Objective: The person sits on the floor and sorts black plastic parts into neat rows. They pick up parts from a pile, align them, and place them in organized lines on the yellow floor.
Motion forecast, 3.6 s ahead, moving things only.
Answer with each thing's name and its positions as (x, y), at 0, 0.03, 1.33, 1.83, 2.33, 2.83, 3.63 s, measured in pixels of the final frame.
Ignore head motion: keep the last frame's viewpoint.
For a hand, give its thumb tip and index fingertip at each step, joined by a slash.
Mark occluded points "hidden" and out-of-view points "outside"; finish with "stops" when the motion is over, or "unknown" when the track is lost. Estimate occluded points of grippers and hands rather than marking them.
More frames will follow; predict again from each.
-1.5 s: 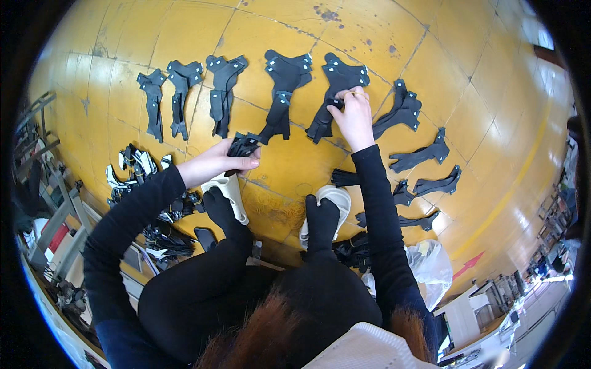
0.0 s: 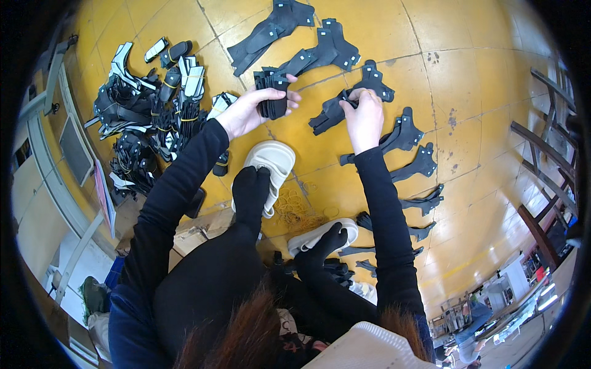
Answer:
stack of small black parts: (271, 93) (268, 92) (258, 69) (224, 58) (212, 40) (264, 66) (272, 127)
small black tagged piece: (299, 62) (299, 62) (260, 85) hidden hidden hidden hidden
small black tagged piece: (263, 37) (263, 37) (263, 37) (271, 30) (270, 34) (287, 61) hidden
left hand: (285, 92)/(296, 82) (281, 89)/(292, 80) (265, 70)/(274, 64) (232, 60)/(245, 49) (235, 50)/(233, 35) (280, 94)/(285, 70) (269, 136)/(272, 114)
right hand: (342, 102)/(354, 97) (339, 102)/(350, 97) (268, 86)/(267, 78) (272, 30)/(287, 21) (270, 37)/(282, 27) (290, 64)/(296, 36) (280, 142)/(278, 112)

